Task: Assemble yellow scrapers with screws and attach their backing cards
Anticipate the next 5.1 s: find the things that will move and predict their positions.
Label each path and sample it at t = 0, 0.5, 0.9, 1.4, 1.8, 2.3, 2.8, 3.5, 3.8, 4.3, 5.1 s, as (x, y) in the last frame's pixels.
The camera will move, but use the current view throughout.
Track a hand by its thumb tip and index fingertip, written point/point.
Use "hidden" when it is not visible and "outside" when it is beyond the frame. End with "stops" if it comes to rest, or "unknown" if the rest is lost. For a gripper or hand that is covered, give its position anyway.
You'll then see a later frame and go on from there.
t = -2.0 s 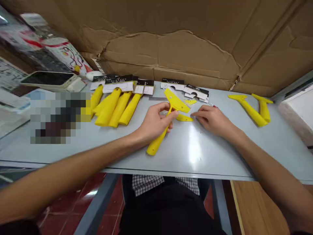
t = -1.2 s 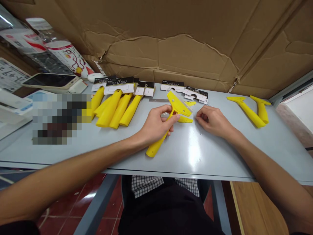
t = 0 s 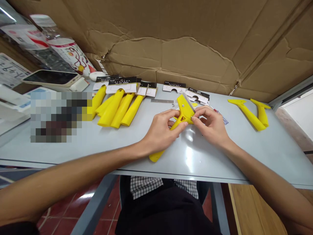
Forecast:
yellow scraper handle: (174, 128) (174, 128) (173, 128) (169, 125) (172, 126) (169, 119) (163, 108) (167, 117) (168, 119) (171, 120) (152, 101)
metal scraper blade: (189, 103) (189, 104) (189, 103) (184, 99) (186, 100) (188, 104) (187, 101) (185, 96) (184, 94) (198, 119) (177, 88)
left hand: (188, 122)/(185, 122) (189, 122)/(184, 122) (189, 122)/(186, 122) (185, 121)/(180, 118) (183, 123)/(181, 119) (175, 119)/(184, 109) (174, 105)/(180, 94) (178, 105)/(178, 98) (179, 107)/(184, 100) (171, 123)/(189, 122) (166, 98)/(172, 95)
right hand: (192, 118)/(194, 120) (193, 118)/(193, 120) (196, 118)/(194, 120) (193, 124)/(186, 117) (194, 122)/(187, 118) (194, 118)/(190, 117) (203, 113)/(204, 106) (201, 136)/(199, 137) (200, 130)/(199, 133) (204, 113)/(203, 120) (164, 119)/(165, 121)

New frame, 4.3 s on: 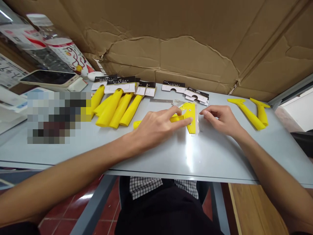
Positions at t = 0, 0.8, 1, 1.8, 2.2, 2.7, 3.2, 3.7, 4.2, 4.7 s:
yellow scraper handle: (170, 119) (151, 101) (150, 99) (173, 114) (182, 124) (182, 128) (180, 127) (179, 128) (179, 124) (177, 122)
metal scraper blade: (197, 118) (176, 88) (174, 86) (187, 90) (198, 102) (195, 103) (193, 103) stops
left hand: (170, 123)/(188, 122) (165, 98)/(171, 95) (164, 96)/(170, 92) (182, 101)/(181, 94) (193, 112)/(193, 107) (192, 114)/(191, 110) (190, 114)/(189, 111) (190, 114)/(189, 111) (188, 112)/(189, 108) (186, 109)/(187, 107)
right hand: (203, 112)/(202, 119) (164, 118)/(164, 121) (164, 118)/(164, 123) (198, 99)/(199, 102) (192, 96)/(193, 98) (190, 104)/(191, 106) (188, 105)/(190, 106) (186, 106)/(188, 107) (197, 102)/(196, 101) (203, 101)/(202, 103)

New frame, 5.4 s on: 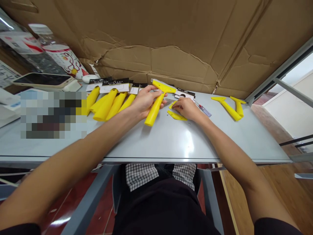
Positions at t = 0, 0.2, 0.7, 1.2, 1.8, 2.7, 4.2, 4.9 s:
yellow scraper handle: (157, 104) (159, 107) (168, 120) (170, 125) (169, 126) (169, 121) (169, 123) (169, 125)
yellow clamp plate: (173, 104) (175, 105) (181, 105) (178, 105) (177, 106) (178, 103) (179, 106) (180, 108)
small screwdriver with clear and red handle: (202, 108) hidden hidden hidden hidden (203, 104) (196, 102) (195, 104)
left hand: (162, 92)/(161, 88) (164, 94)/(162, 90) (178, 108)/(176, 105) (177, 109)/(176, 105) (178, 111)/(176, 107) (176, 107)/(173, 104) (177, 109)/(175, 107) (178, 111)/(177, 109)
right hand: (176, 108)/(171, 109) (179, 105)/(176, 106) (178, 99)/(178, 101) (176, 101)/(176, 103) (176, 103)/(178, 106) (202, 109)/(200, 107) (194, 104)/(187, 106) (194, 105)/(192, 110)

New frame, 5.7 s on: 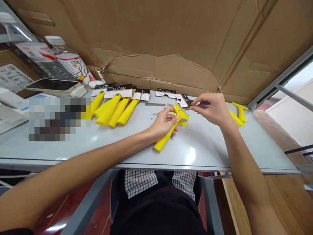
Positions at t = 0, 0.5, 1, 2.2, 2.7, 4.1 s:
right hand: (191, 107)/(193, 108) (192, 110)/(191, 111) (197, 111)/(194, 108) (191, 107)/(194, 104) (191, 106)/(195, 102) (192, 99)/(199, 104)

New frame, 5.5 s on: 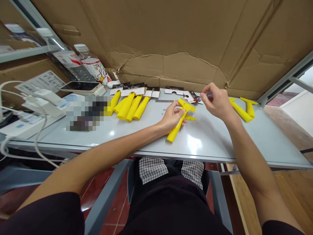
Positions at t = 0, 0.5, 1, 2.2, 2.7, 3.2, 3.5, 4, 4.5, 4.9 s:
right hand: (201, 95)/(204, 96) (198, 98)/(201, 101) (198, 98)/(201, 102) (198, 95)/(204, 99) (198, 90)/(206, 98) (198, 97)/(199, 94) (197, 95)/(200, 98) (196, 99)/(201, 98) (197, 94)/(203, 96) (198, 95)/(205, 99)

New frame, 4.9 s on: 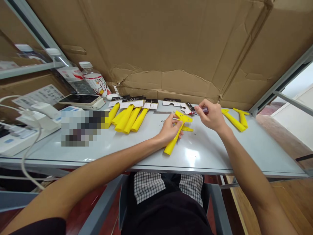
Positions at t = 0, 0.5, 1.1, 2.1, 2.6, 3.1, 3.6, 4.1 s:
right hand: (194, 108)/(201, 111) (194, 108)/(200, 111) (191, 112)/(197, 110) (191, 109)/(196, 109) (192, 113)/(195, 111) (190, 109)/(197, 112) (191, 114)/(194, 112) (191, 110)/(198, 113)

